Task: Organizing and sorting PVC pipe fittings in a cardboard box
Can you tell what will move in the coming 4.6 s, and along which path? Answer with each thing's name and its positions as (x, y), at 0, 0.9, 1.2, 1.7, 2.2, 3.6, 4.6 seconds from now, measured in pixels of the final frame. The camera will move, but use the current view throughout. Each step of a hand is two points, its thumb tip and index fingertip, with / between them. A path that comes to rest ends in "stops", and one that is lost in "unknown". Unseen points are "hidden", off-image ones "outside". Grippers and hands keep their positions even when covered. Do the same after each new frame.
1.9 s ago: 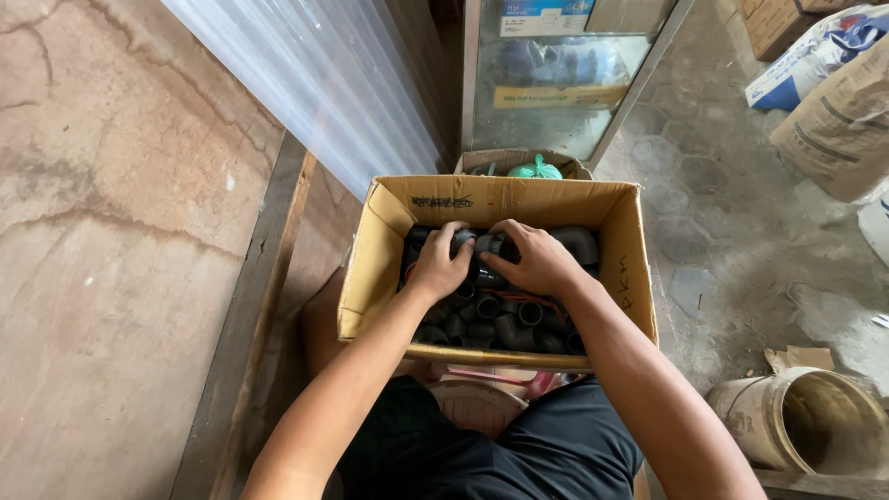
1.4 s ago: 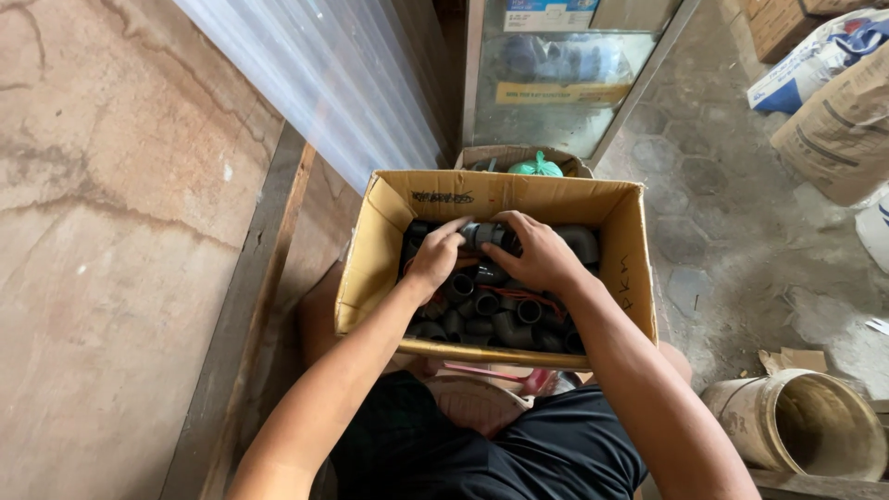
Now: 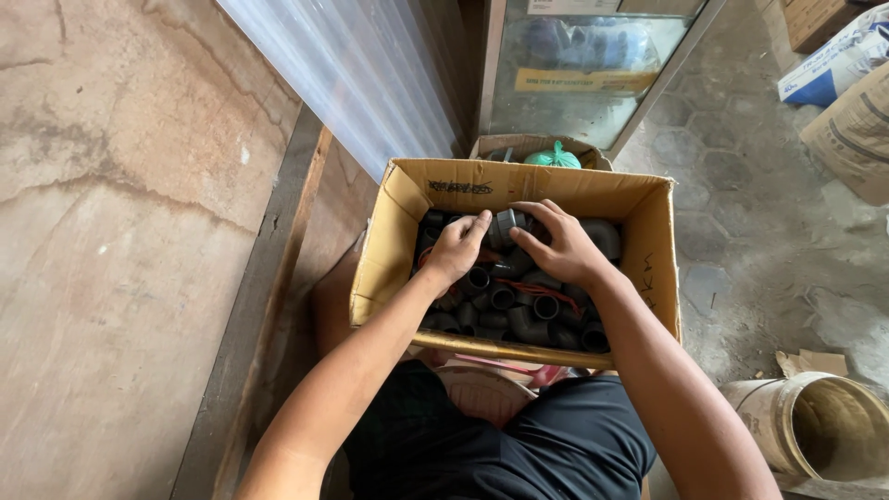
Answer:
left hand: (487, 214)/(490, 229) (493, 208)/(495, 218) (489, 205)/(491, 210) (499, 204)/(505, 213) (505, 210)/(507, 212) (505, 210)/(506, 224) (513, 223)/(511, 229)
right hand: (512, 232)/(511, 204) (516, 224)/(514, 202) (522, 225)/(518, 201) (524, 229)/(522, 202) (521, 219)/(524, 210) (509, 232)/(512, 210) (529, 215)/(539, 259)

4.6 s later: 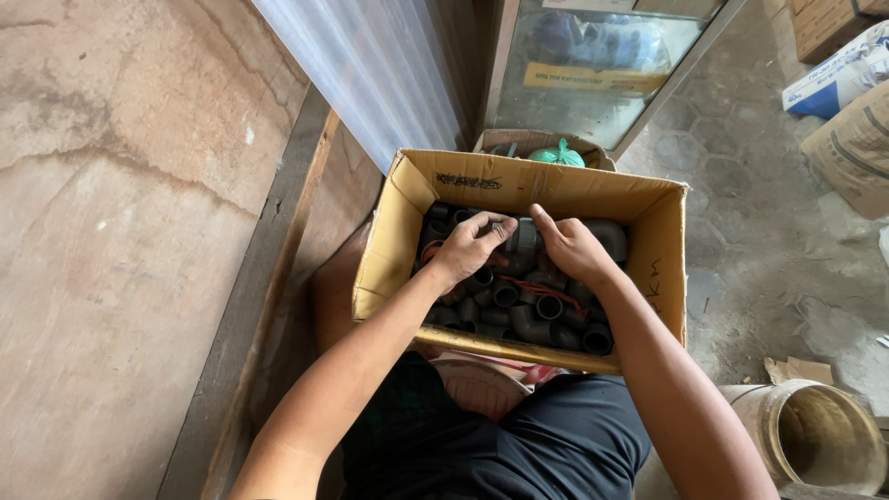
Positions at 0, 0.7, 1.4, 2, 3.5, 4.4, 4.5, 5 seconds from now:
left hand: (522, 218)/(519, 224) (511, 209)/(502, 212) (516, 207)/(515, 227) (518, 213)/(512, 229) (503, 206)/(499, 236) (509, 208)/(505, 237) stops
right hand: (536, 210)/(544, 256) (517, 223)/(522, 206) (507, 247)/(519, 206) (526, 219)/(525, 201) (513, 251)/(530, 176) (528, 217)/(528, 189) (510, 245)/(525, 179) (529, 214)/(524, 194)

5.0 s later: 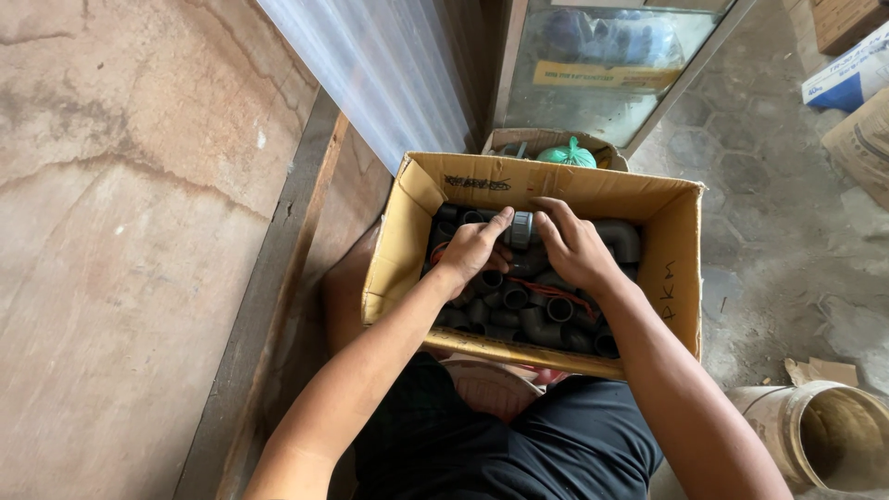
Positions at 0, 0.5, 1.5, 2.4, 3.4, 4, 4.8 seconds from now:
grey PVC union fitting: (520, 229) (519, 227) (523, 226) (510, 209) (500, 221) (580, 185) (593, 202)
red plastic string: (547, 290) (547, 290) (547, 290) (547, 290) (547, 290) (516, 272) (513, 267)
left hand: (517, 209)/(515, 237) (513, 207)/(513, 238) (519, 209)/(524, 235) (500, 194)/(494, 206) (478, 213)/(497, 212) (457, 193)/(469, 194) (480, 193)/(484, 196)
right hand: (538, 216)/(532, 195) (519, 248)/(531, 190) (519, 225)/(537, 221) (518, 235)/(527, 209) (509, 244)/(533, 205) (563, 208)/(601, 170) (583, 224)/(617, 189)

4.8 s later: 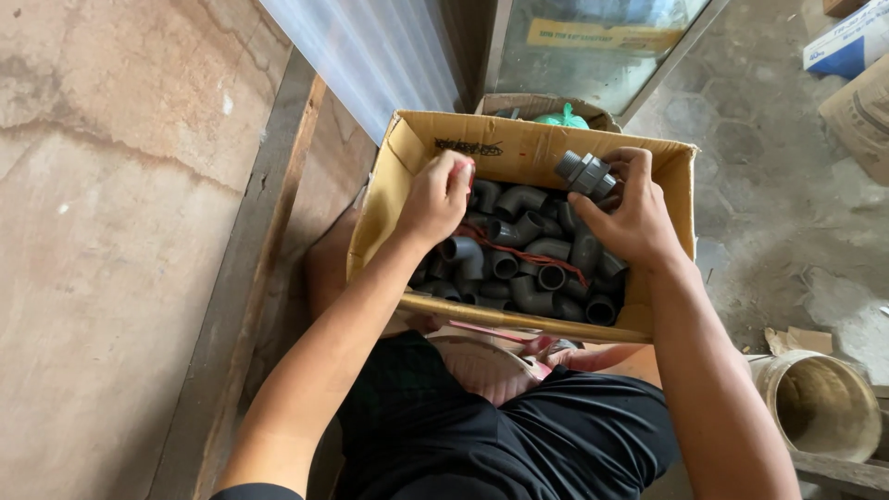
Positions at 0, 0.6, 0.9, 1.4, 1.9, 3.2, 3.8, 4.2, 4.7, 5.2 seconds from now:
grey PVC union fitting: (586, 175) (548, 230) (532, 261) (525, 271) (600, 175) (483, 178) (465, 161) (461, 159) (473, 171) (480, 173)
red plastic string: (500, 247) (480, 202) (476, 194) (458, 198) (510, 148) (534, 154) (520, 199) (504, 208) stops
left hand: (466, 165)/(471, 167) (482, 146)/(491, 141) (467, 142)/(475, 142) (433, 164)/(444, 149) (466, 190)/(476, 168) (493, 193)/(477, 156) (488, 169)/(472, 169) (442, 142)/(468, 165) (462, 149)/(470, 166) (473, 161)/(469, 163)
right hand: (575, 199)/(613, 161) (545, 242)/(555, 217) (531, 279)/(535, 250) (521, 290)/(525, 261) (593, 199)/(599, 157) (568, 204)/(545, 169) (546, 201)/(547, 192) (529, 220)/(529, 219) stops

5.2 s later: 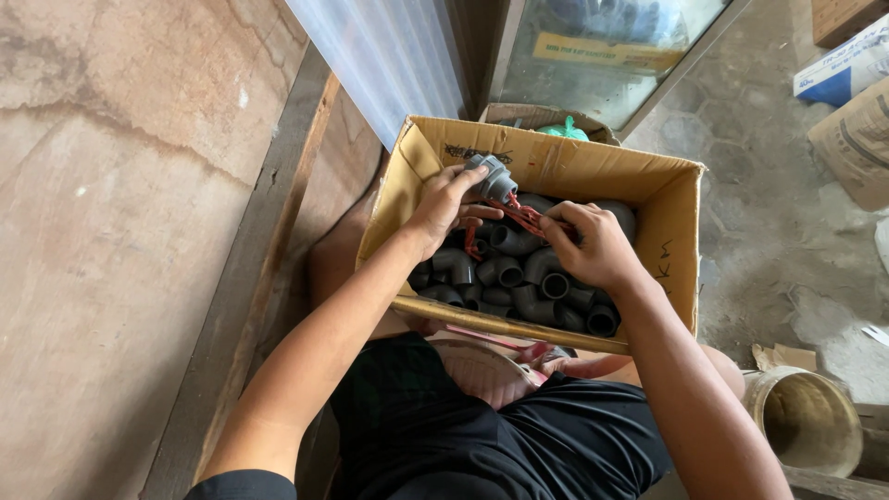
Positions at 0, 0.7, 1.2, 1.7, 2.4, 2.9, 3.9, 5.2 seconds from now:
grey PVC union fitting: (492, 178) (526, 215) (535, 219) (526, 223) (540, 234) hidden hidden (535, 193)
red plastic string: (520, 214) (459, 187) (460, 187) (489, 205) (484, 204) (576, 187) (629, 176) (623, 152)
small grey PVC ring fitting: hidden hidden hidden hidden hidden (477, 239) hidden (490, 188)
left hand: (487, 165)/(481, 168) (508, 185)/(516, 204) (515, 206)/(518, 212) (493, 177)/(499, 185) (480, 159)/(493, 169) (518, 129)/(542, 137) (563, 214)/(566, 205) (506, 185)/(502, 180)
right hand: (541, 223)/(543, 225) (554, 228)/(551, 202) (560, 224)/(555, 212) (547, 234)/(539, 220) (522, 247)/(525, 205) (551, 202)/(537, 200) (508, 247)/(513, 214) (561, 168)/(545, 166)

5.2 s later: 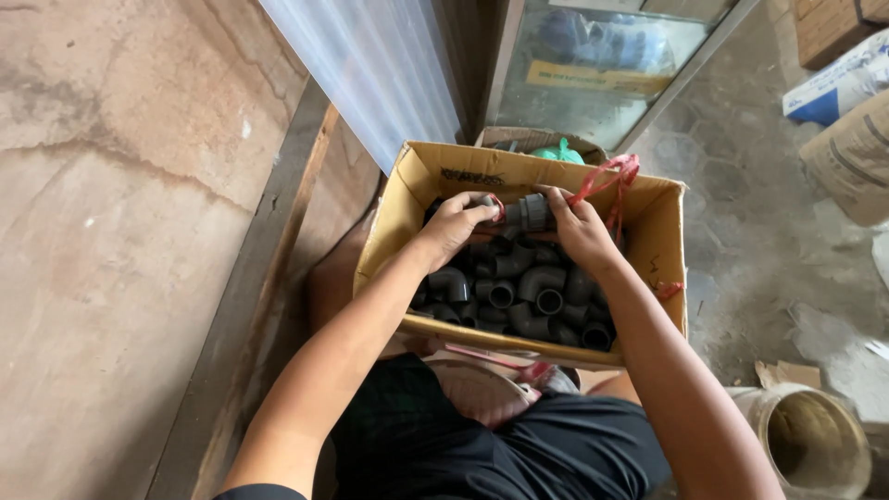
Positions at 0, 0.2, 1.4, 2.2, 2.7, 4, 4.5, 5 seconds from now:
grey PVC union fitting: (528, 212) (524, 224) (580, 192) (542, 217) (631, 179) (558, 233) (553, 238) (549, 237)
red plastic string: (611, 174) (598, 180) (512, 215) (582, 174) (523, 212) (479, 268) stops
small grey PVC ring fitting: (485, 208) (482, 219) hidden hidden hidden (424, 294) stops
left hand: (500, 206)/(496, 200) (501, 217)/(495, 205) (470, 248)/(462, 236) (514, 237)/(518, 184) (463, 238)/(454, 257) unknown
right hand: (552, 189)/(537, 187) (538, 201)/(531, 205) (565, 193)/(597, 176) (529, 221)/(548, 187) (622, 175)/(657, 159) (539, 242)/(557, 223) stops

